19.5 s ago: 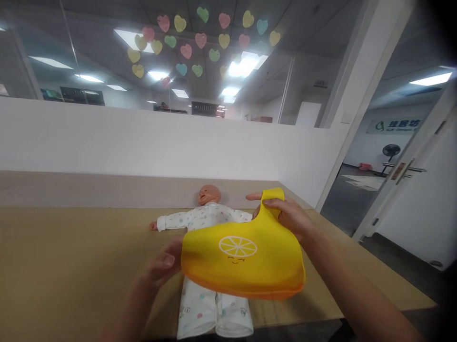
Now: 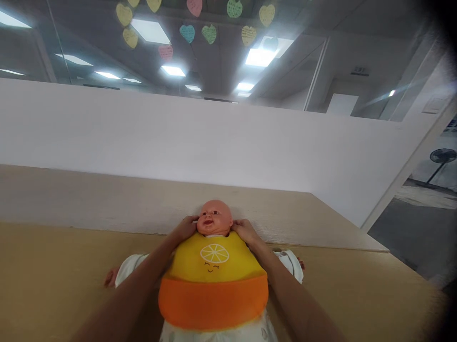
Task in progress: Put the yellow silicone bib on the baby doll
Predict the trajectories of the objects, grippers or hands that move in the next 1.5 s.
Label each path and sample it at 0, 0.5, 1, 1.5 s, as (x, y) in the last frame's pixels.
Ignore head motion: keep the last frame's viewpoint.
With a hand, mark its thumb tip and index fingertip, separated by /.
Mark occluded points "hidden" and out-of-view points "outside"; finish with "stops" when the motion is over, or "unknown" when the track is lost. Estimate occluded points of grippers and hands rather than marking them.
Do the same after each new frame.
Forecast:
left hand: (200, 227)/(206, 222) (193, 230)/(196, 228) (158, 260)/(162, 259) (157, 251)/(157, 256)
right hand: (230, 228)/(228, 231) (233, 228)/(229, 229) (267, 266)/(260, 255) (271, 262)/(267, 253)

